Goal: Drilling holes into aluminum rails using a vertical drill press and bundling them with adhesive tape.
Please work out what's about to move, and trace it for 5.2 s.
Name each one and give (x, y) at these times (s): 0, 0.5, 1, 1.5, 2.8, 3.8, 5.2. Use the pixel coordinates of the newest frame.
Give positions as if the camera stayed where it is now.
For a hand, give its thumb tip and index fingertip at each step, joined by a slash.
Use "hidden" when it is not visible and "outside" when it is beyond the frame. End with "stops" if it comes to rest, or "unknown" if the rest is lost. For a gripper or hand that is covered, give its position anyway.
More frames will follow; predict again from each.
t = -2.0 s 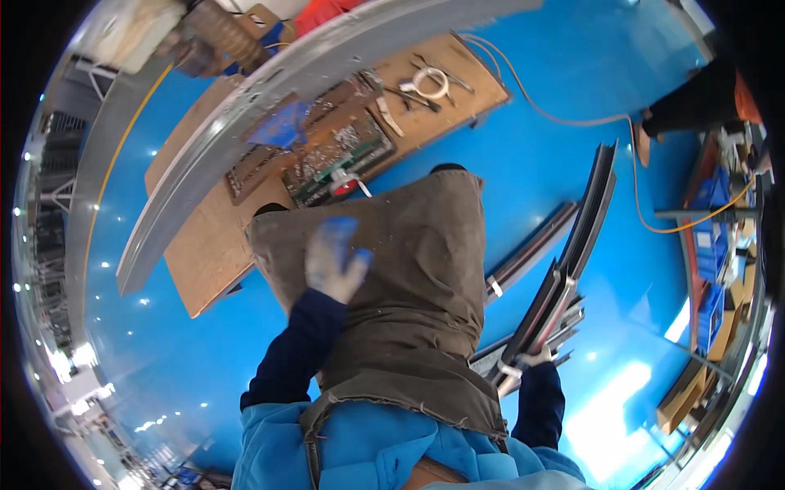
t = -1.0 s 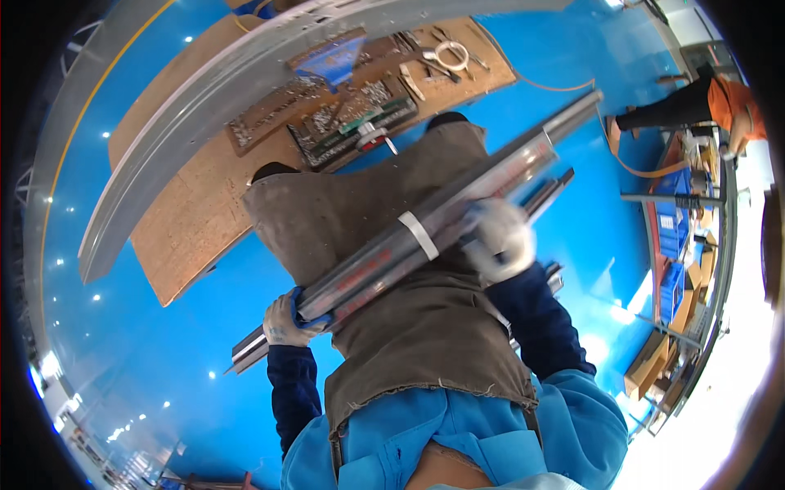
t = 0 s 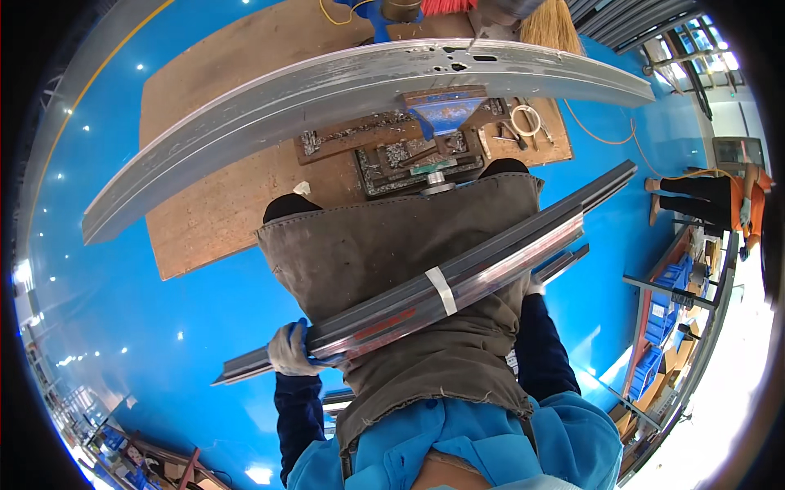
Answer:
bundle of aluminum rails: (439, 290) (450, 281) (407, 287) (416, 301) (401, 263) (404, 270) (425, 255)
knife with pale handle: (483, 145) (483, 145) (475, 133) (571, 184) (527, 237) (461, 257) (491, 116)
strip of white tape: (442, 290) (452, 280) (444, 276) (439, 294) (417, 258) (420, 264) (410, 270)
left hand: (346, 352)/(299, 328) (340, 328)/(302, 288) (270, 313)/(248, 298) (279, 320)/(249, 322) (312, 303)/(280, 264) (385, 298)/(341, 264) (371, 286)/(331, 247)
right hand: (527, 256)/(525, 249) (506, 145)/(510, 142) (470, 136)/(475, 133) (579, 209)/(575, 198) (551, 245)/(541, 230) (489, 263)/(468, 242) (487, 134)/(484, 131)

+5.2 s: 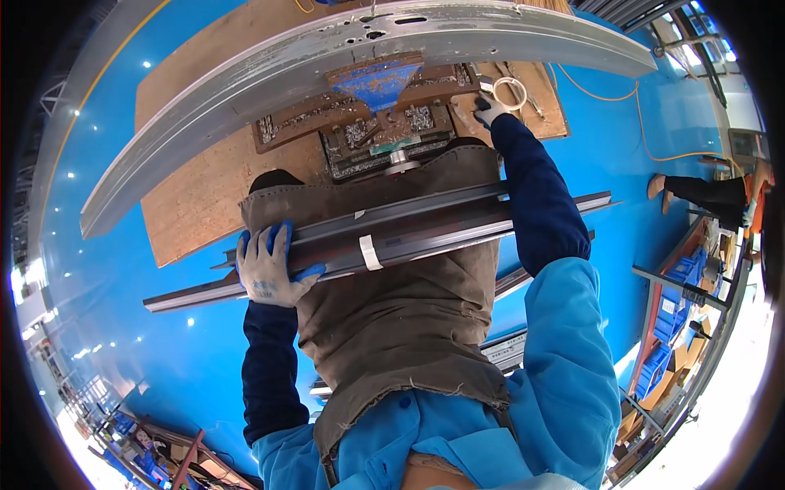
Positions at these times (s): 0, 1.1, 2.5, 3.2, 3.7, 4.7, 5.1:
bundle of aluminum rails: (386, 235) (388, 235) (354, 232) (368, 228) (383, 218) (383, 221) (390, 229)
knife with pale handle: (487, 91) (463, 114) stops
strip of white tape: (369, 251) (372, 257) (374, 240) (374, 269) (375, 269) (491, 223) (543, 125)
left hand: (327, 265)/(289, 225) (313, 213)/(304, 193) unknown
right hand: (484, 110)/(482, 107) (467, 248)/(470, 213) (417, 249)/(410, 213) (382, 291)/(376, 285) (377, 310)/(374, 309) (527, 248)/(545, 219) (582, 137)/(604, 121)

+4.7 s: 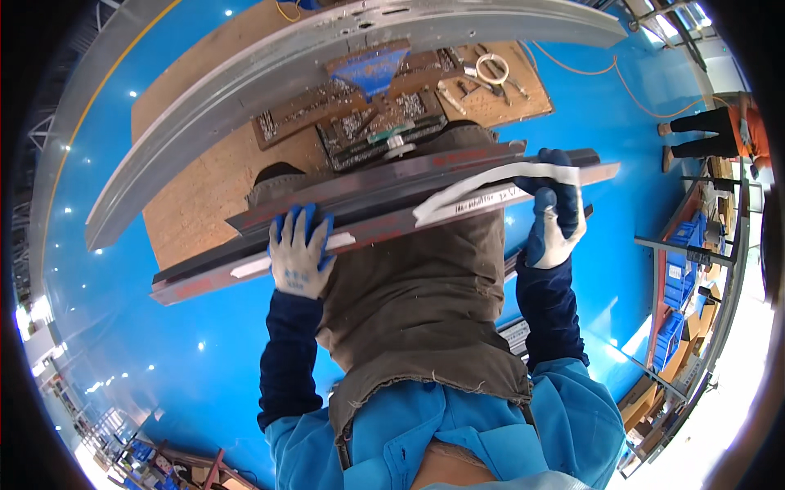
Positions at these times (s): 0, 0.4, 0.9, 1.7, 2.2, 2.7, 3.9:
bundle of aluminum rails: (386, 202) (394, 211) (399, 211) (409, 210) (362, 220) stops
long gray aluminum rail: (386, 220) (394, 205) (399, 200) (350, 221) stops
strip of white tape: (491, 179) (526, 96) (540, 150) (557, 204) (520, 170) (443, 195) (427, 193)
left hand: (331, 254)/(329, 220) (339, 274)/(330, 240) (375, 226)/(355, 191) (362, 184)/(354, 163) (439, 196)/(454, 202) (432, 193)/(434, 179) (422, 206)/(419, 178)
right hand: (527, 198)/(539, 168) (564, 101)/(583, 85) (570, 144)/(587, 127) (588, 191)/(599, 179) (529, 186)/(580, 157) (465, 219)/(487, 164) (435, 223)/(433, 183)

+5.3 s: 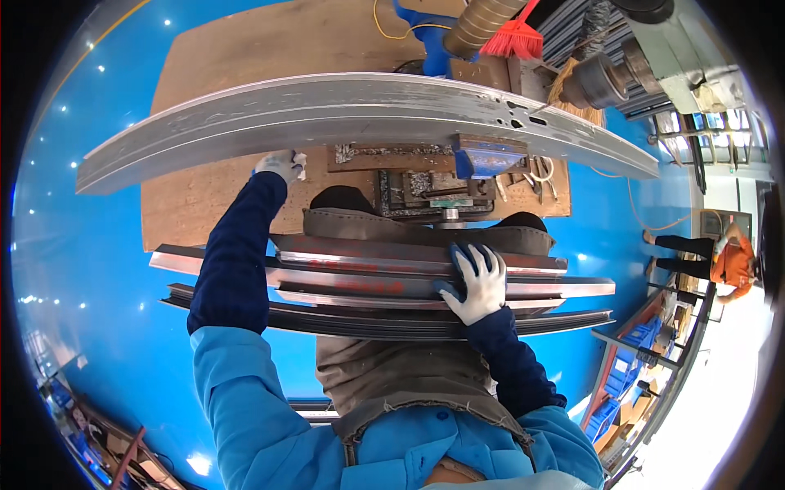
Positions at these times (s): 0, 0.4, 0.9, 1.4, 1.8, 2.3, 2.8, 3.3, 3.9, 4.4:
bundle of aluminum rails: (411, 288) (380, 285) (397, 279) (380, 283) (423, 288) stops
long gray aluminum rail: (411, 284) (411, 284) (411, 284) (411, 284) (424, 273) (441, 271) (460, 297) (454, 246) (450, 126) (457, 125)
strip of white tape: (298, 165) (291, 150) (318, 155) (297, 188) stops
left hand: (303, 167)/(298, 159) (288, 140)/(282, 139) (294, 157)/(284, 143) (277, 169)/(279, 161) (261, 187)/(263, 187) (287, 248)/(283, 216) (349, 304)/(342, 272) (283, 265)/(270, 232) (217, 159)/(205, 119) (237, 155)/(236, 105)
right hand: (449, 290)/(458, 251) (443, 282)/(450, 243) (450, 278)/(458, 242) (471, 276)/(478, 243) (551, 278)/(563, 251) (577, 282)/(580, 258) (601, 263)/(620, 269) (609, 249)/(627, 234) (598, 169)/(615, 149) (597, 170)/(603, 138)

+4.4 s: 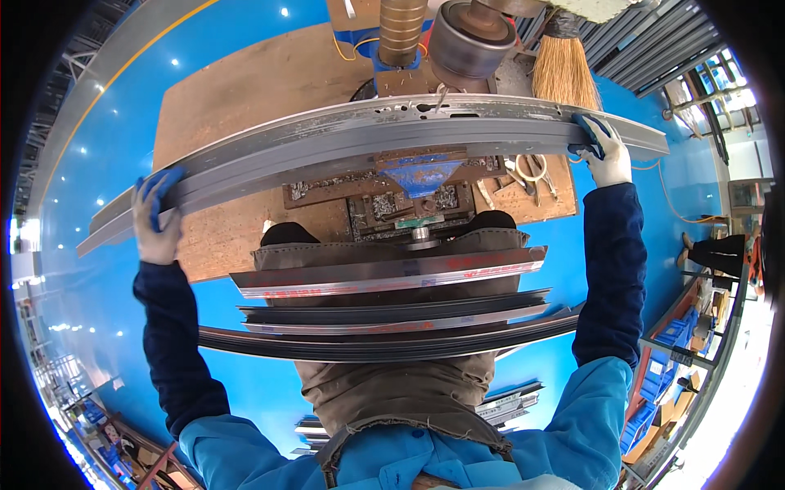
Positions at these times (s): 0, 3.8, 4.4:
long gray aluminum rail: (374, 146) (346, 145) (352, 137)
left hand: (195, 211)/(183, 174) (295, 173)/(271, 130) (289, 169)/(272, 129)

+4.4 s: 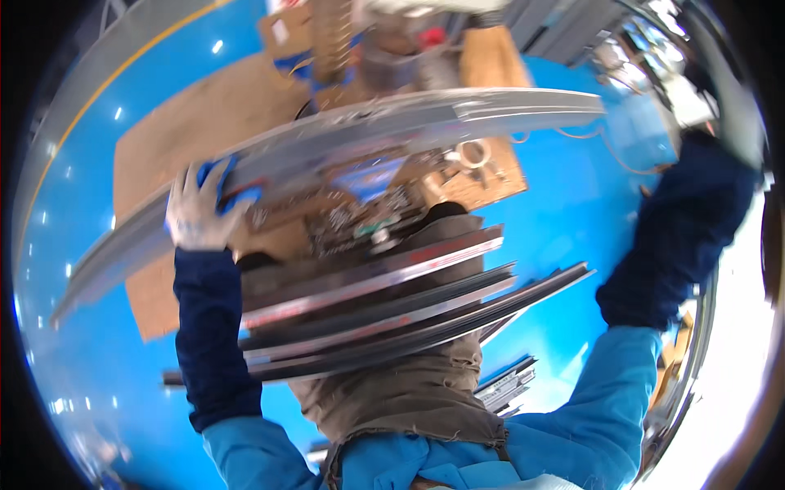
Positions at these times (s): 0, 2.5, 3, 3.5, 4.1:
drill press feed lever: hidden hidden hidden (652, 61) (627, 57)

